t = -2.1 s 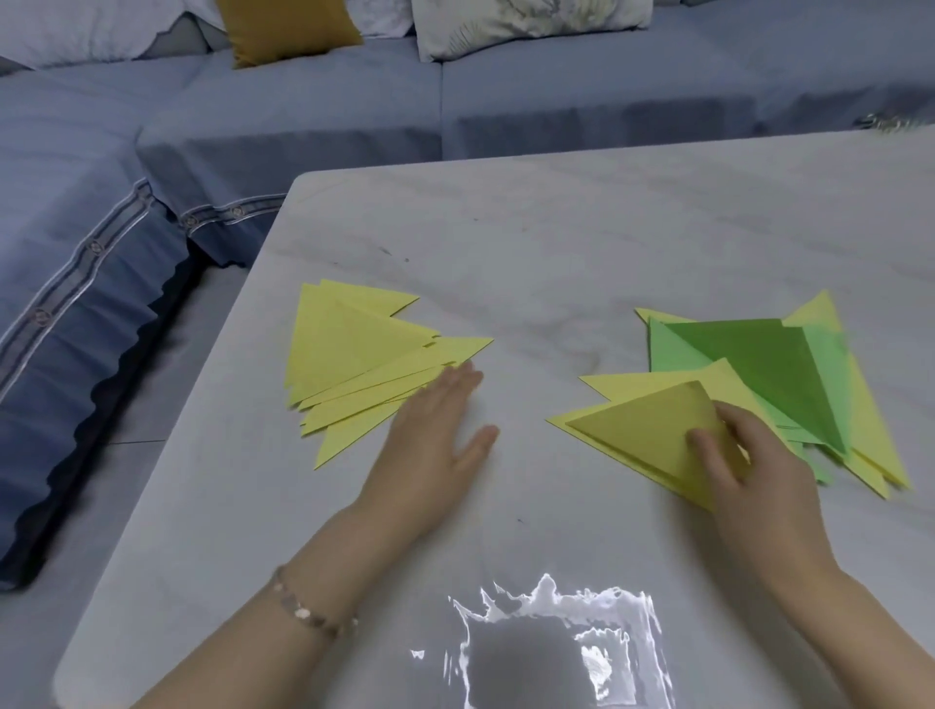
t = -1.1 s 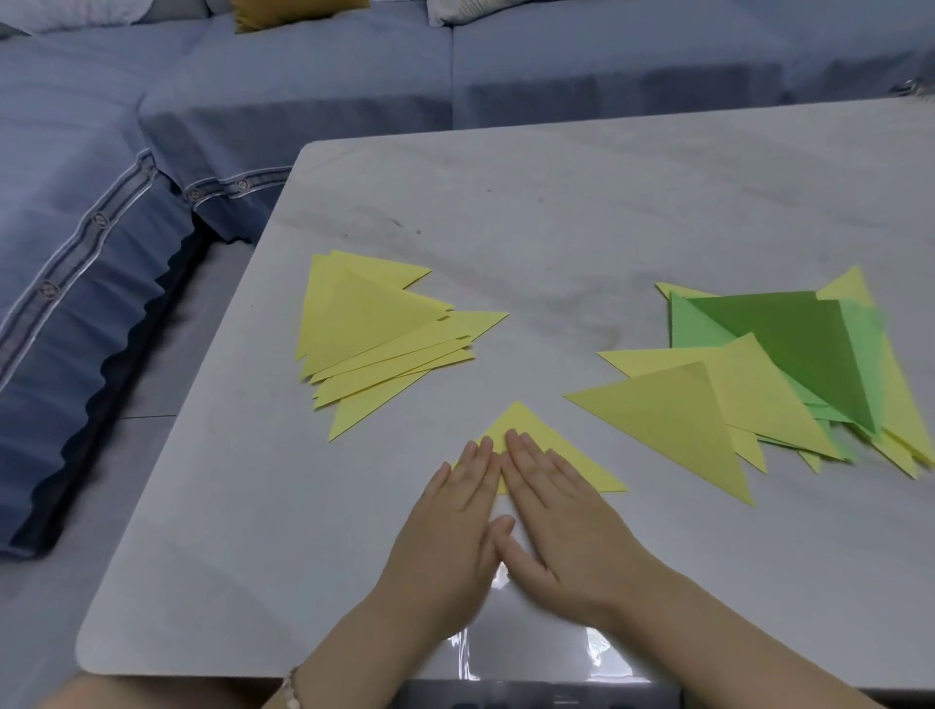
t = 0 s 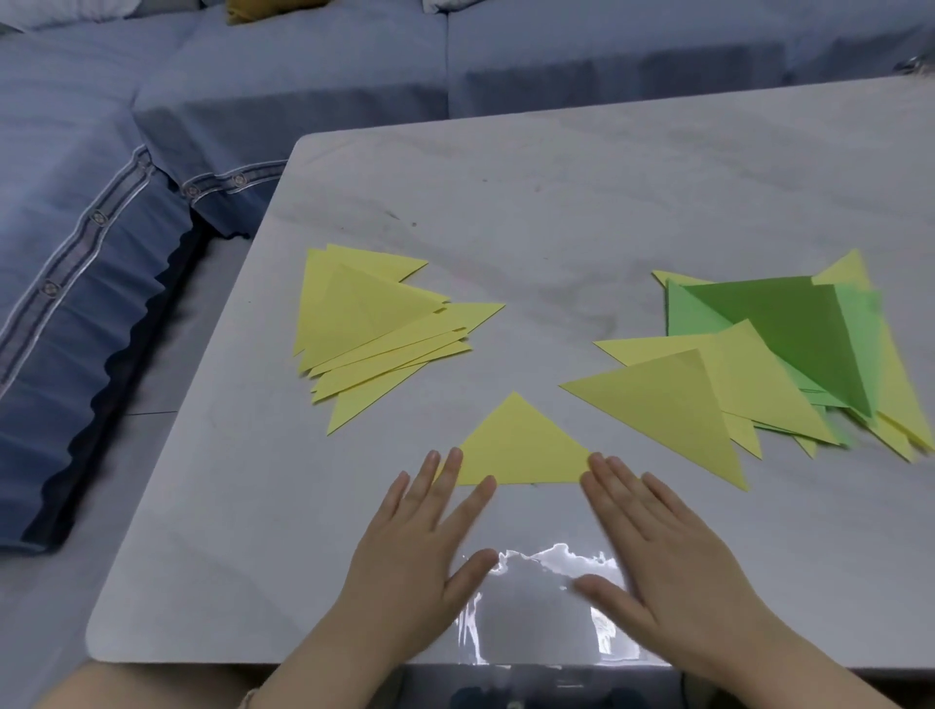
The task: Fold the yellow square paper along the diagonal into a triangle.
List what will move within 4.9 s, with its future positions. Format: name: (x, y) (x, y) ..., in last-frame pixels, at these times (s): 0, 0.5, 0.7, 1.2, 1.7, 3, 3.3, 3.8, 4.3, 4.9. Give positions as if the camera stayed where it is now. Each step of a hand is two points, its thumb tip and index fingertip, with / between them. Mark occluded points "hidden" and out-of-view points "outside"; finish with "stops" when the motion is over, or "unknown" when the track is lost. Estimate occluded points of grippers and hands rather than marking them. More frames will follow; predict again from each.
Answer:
yellow paper triangle: (516, 449) (516, 449) (531, 431) (516, 444) (518, 447) (359, 317) stops
yellow paper triangle: (669, 402) (669, 402) (669, 402) (669, 402) (669, 402) (616, 409) (583, 436) (522, 418) (509, 419) (507, 427)
left hand: (487, 531)/(481, 480) (429, 500)/(421, 509) (487, 453)/(440, 428) (537, 520)/(529, 490) (465, 454)/(433, 427) (460, 377)/(458, 335) (585, 441)/(536, 363) (484, 411)/(489, 373) (496, 478)/(496, 450) (417, 488)/(417, 475)
right hand: (569, 558)/(586, 479) (580, 548)/(600, 482) (578, 539)/(597, 484) (574, 532)/(600, 487) (573, 535)/(596, 495) (645, 438)/(619, 408) (616, 443)/(592, 417) (572, 422)/(549, 401) (504, 484)/(508, 460) (594, 486)/(599, 460)

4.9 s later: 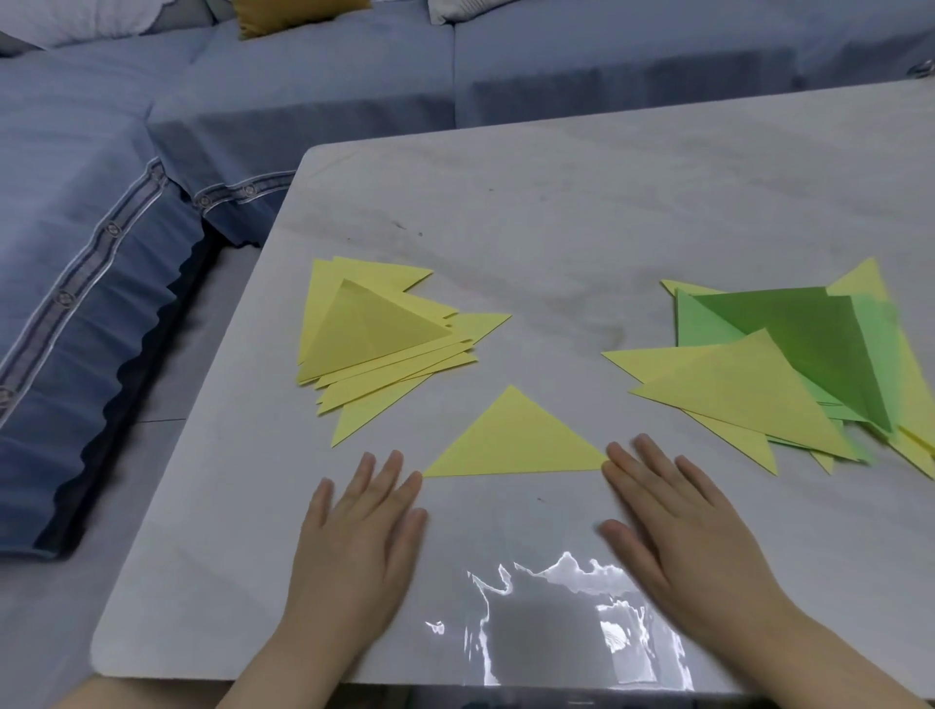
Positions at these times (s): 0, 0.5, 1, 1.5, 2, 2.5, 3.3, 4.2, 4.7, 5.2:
yellow paper triangle: (513, 440) (518, 446) (380, 336) (378, 330) (378, 330) (378, 330) (378, 330) (378, 330) hidden hidden
yellow paper triangle: (751, 390) (751, 390) (751, 390) (740, 383) (587, 428) (541, 440) (541, 449) (552, 429) (374, 329) (372, 338)
yellow paper triangle: (649, 363) (649, 363) (649, 363) (649, 363) (649, 363) (649, 363) (649, 363) (649, 363) (649, 363) (682, 380)
left hand: (420, 503)/(421, 488) (491, 444)/(467, 417) (343, 363)/(352, 328) (438, 375)/(423, 339) (532, 480)/(542, 420) (541, 526)/(537, 467) (457, 508)/(453, 510) (493, 398)/(490, 418) (366, 371)/(383, 356) (458, 406)/(458, 362)
right hand: (602, 502)/(607, 474) (600, 509)/(605, 475) (614, 499)/(600, 474) (729, 410)/(779, 348) (619, 418)/(610, 383) (552, 507)/(544, 485) (633, 505)/(634, 482) (638, 518)/(630, 483) (666, 458)/(658, 435) (687, 410)/(724, 347)

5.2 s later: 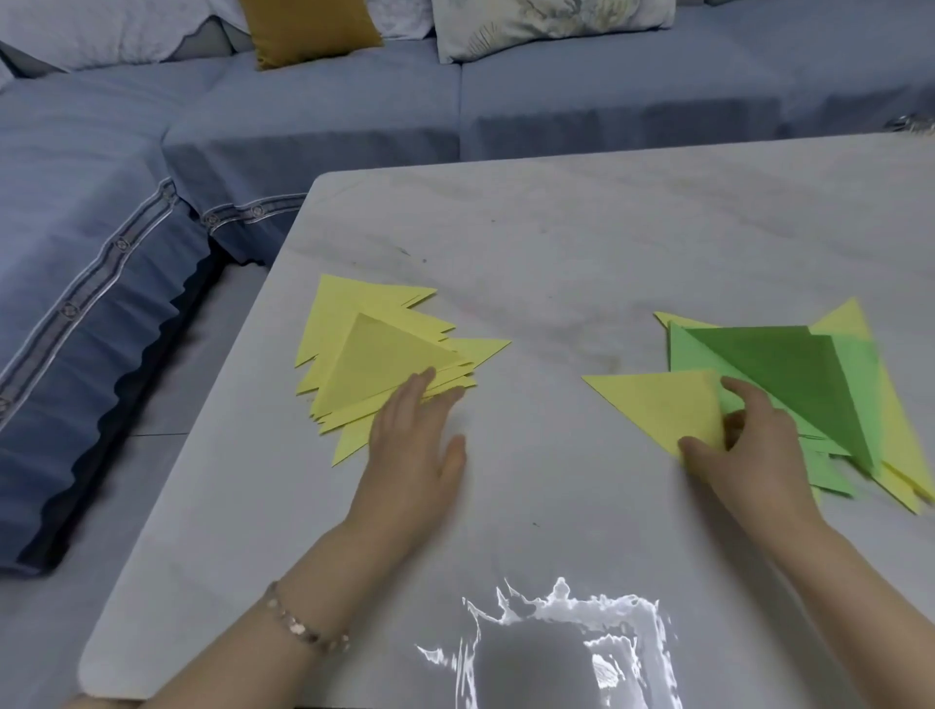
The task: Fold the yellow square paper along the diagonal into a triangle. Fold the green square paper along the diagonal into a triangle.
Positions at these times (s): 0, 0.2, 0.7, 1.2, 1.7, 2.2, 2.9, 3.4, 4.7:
yellow paper triangle: (675, 411) (623, 424) (527, 455) (532, 469) (533, 471) (525, 443) (380, 353) (375, 347) (375, 347)
green paper triangle: (793, 374) (793, 374) (793, 374) (793, 374) (793, 374) (793, 374) (793, 374) (708, 391) (537, 409)
left hand: (458, 430)/(459, 387) (500, 463)/(504, 406) (517, 524)/(533, 500) (486, 536)/(473, 520) (483, 469)/(462, 475) (475, 432)/(473, 452) (426, 391)/(399, 363) (544, 440)/(538, 381) (484, 408)/(482, 404)
right hand: (679, 440)/(715, 380) (655, 439)/(657, 405) (561, 489)/(548, 479) (598, 524)/(605, 504) (632, 521)/(631, 509) (636, 510)/(637, 521) (740, 434)/(728, 403) (751, 386)/(736, 369) (571, 497)/(580, 417)

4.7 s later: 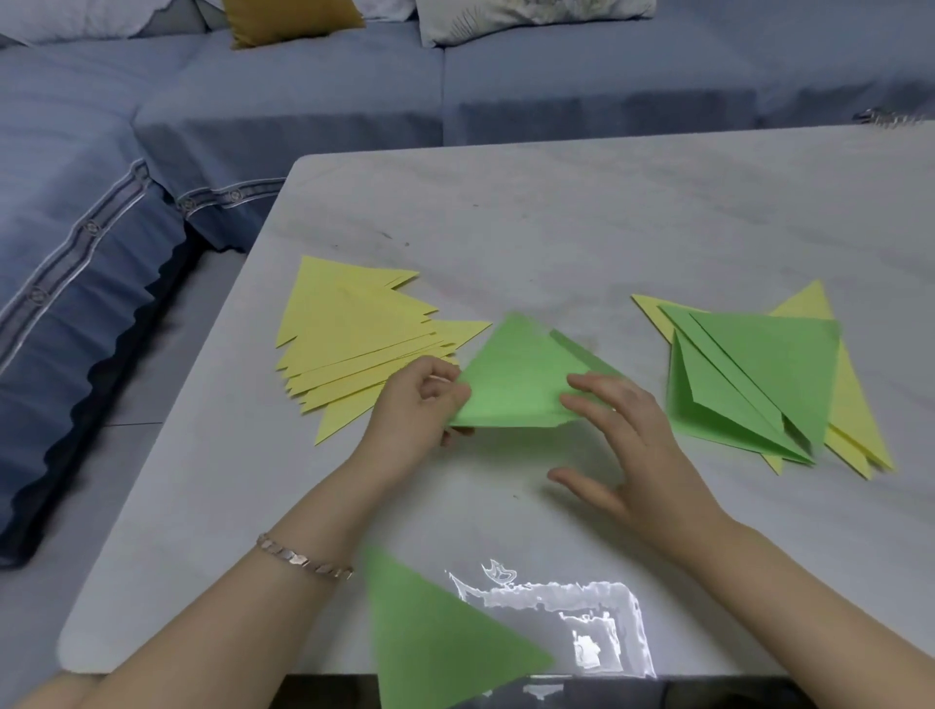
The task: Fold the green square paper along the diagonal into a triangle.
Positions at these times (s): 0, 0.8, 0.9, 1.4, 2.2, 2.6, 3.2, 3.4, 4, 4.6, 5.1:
green paper triangle: (516, 383) (529, 421) (529, 427) (531, 435) (362, 302) (347, 310) stops
green paper triangle: (435, 643) (435, 643) (435, 643) (435, 643) (435, 643) (435, 643) (443, 643) (454, 620) (452, 606) (507, 491) (505, 477)
left hand: (465, 383)/(463, 380) (523, 505)/(523, 432) (502, 496)/(509, 431) (437, 454)/(425, 473) (329, 328)/(322, 347) (436, 505)/(434, 444) (439, 574)/(414, 549) (430, 578)/(381, 579) (421, 573)/(405, 557) (498, 458)/(502, 450) (437, 481)/(445, 465)
right hand: (548, 466)/(557, 389) (525, 481)/(534, 463) (545, 487)/(556, 468) (612, 495)/(615, 478) (584, 422)/(577, 439) (577, 425)/(572, 438) (572, 431)/(574, 437) (564, 444)/(560, 444) (474, 565)/(461, 503) (513, 494)/(514, 454) (538, 467)/(564, 438)

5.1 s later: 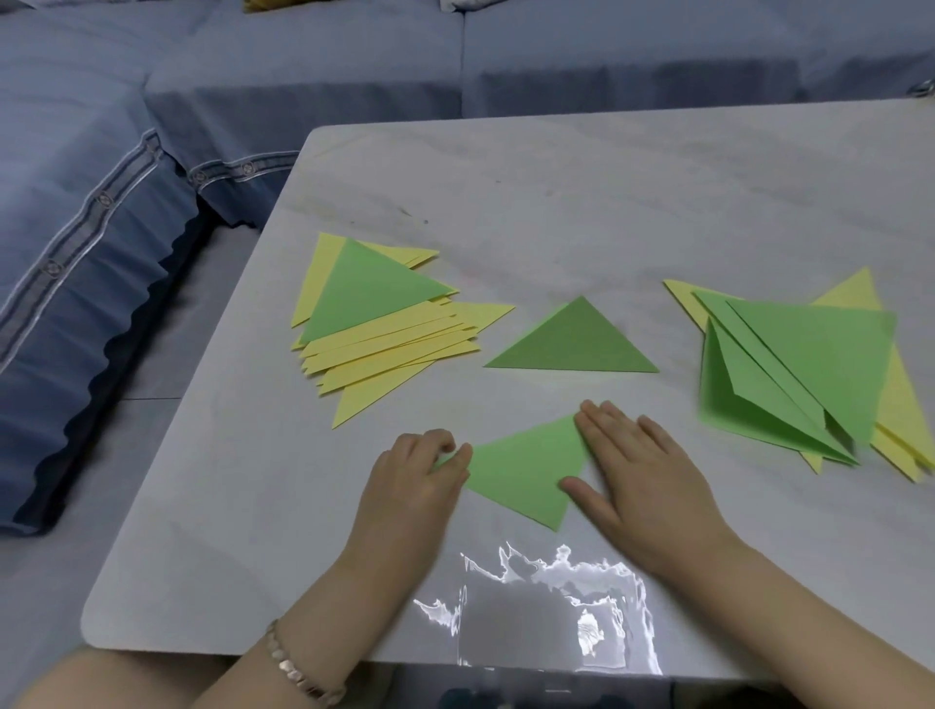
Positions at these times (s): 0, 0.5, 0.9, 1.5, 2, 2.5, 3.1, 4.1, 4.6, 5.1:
green paper triangle: (529, 468) (537, 465) (470, 322) (380, 279) stops
green paper triangle: (576, 344) (576, 344) (576, 344) (561, 350) (563, 409) (567, 415) (570, 425) (391, 293) stops
green paper triangle: (751, 390) (751, 390) (751, 390) (751, 390) (751, 390) (751, 390) (751, 390) (751, 390) (690, 426) (546, 418)
left hand: (457, 470)/(465, 452) (518, 456)/(477, 411) (415, 347)/(430, 351) (432, 359)/(429, 307) (558, 479)/(561, 464) (555, 480)/(546, 457) (482, 458)/(470, 469) (363, 318)/(328, 273) (552, 446)/(565, 372) (508, 416)/(503, 423)
right hand: (563, 458)/(588, 428) (578, 447)/(596, 428) (627, 426)/(630, 381) (599, 361)/(594, 339) (600, 443)/(594, 425) (581, 477)/(586, 462) (665, 496)/(667, 463) (695, 440)/(691, 422) (724, 376)/(724, 384) (642, 389)/(620, 361)

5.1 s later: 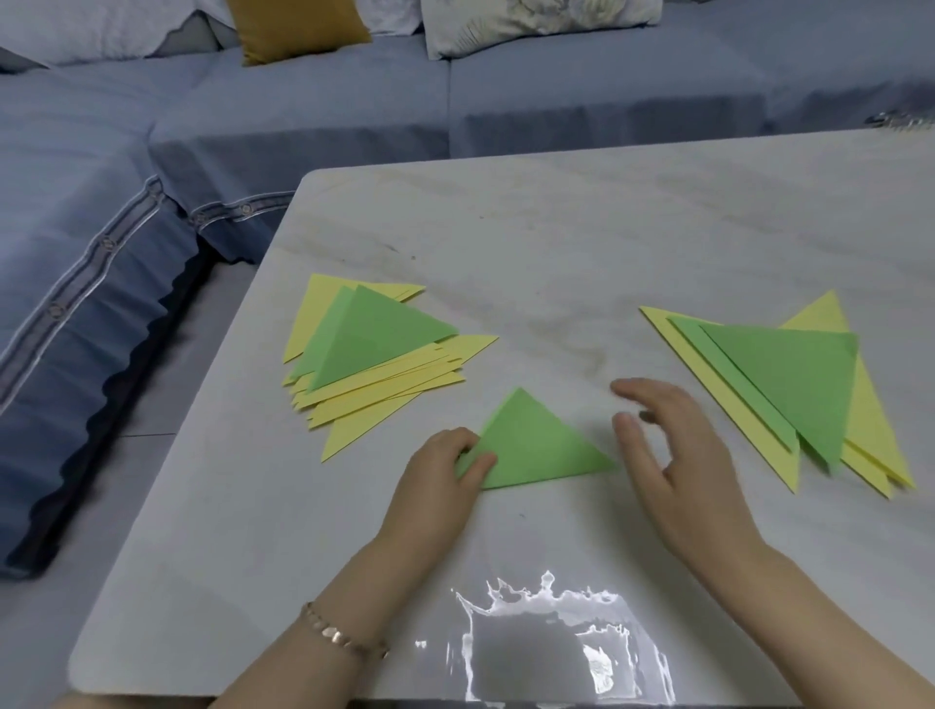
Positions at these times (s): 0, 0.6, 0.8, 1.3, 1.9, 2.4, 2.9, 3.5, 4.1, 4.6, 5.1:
green paper triangle: (529, 446) (520, 441) (517, 449) (516, 450) (441, 349) (411, 350) stops
green paper triangle: (799, 374) (799, 374) (799, 374) (799, 374) (799, 374) (795, 365) (587, 400) (521, 441) (522, 448) stops
left hand: (491, 445)/(487, 453) (512, 513)/(496, 479) (500, 531)/(482, 485) (425, 482)/(421, 508) (395, 357)/(395, 352) (503, 448)/(510, 430) (538, 448)/(508, 373) (489, 502)/(503, 480) (464, 489)/(450, 487) (431, 499)/(427, 502) (495, 449)/(469, 413)
right hand: (612, 418)/(593, 390) (514, 540)/(530, 477) (564, 529)/(576, 474) (593, 517)/(609, 478) (617, 495)/(604, 470) (790, 386)/(893, 333) (627, 419)/(636, 421) (523, 511)/(509, 487) (564, 505)/(556, 488) (606, 497)/(603, 493) (601, 492)/(600, 514)

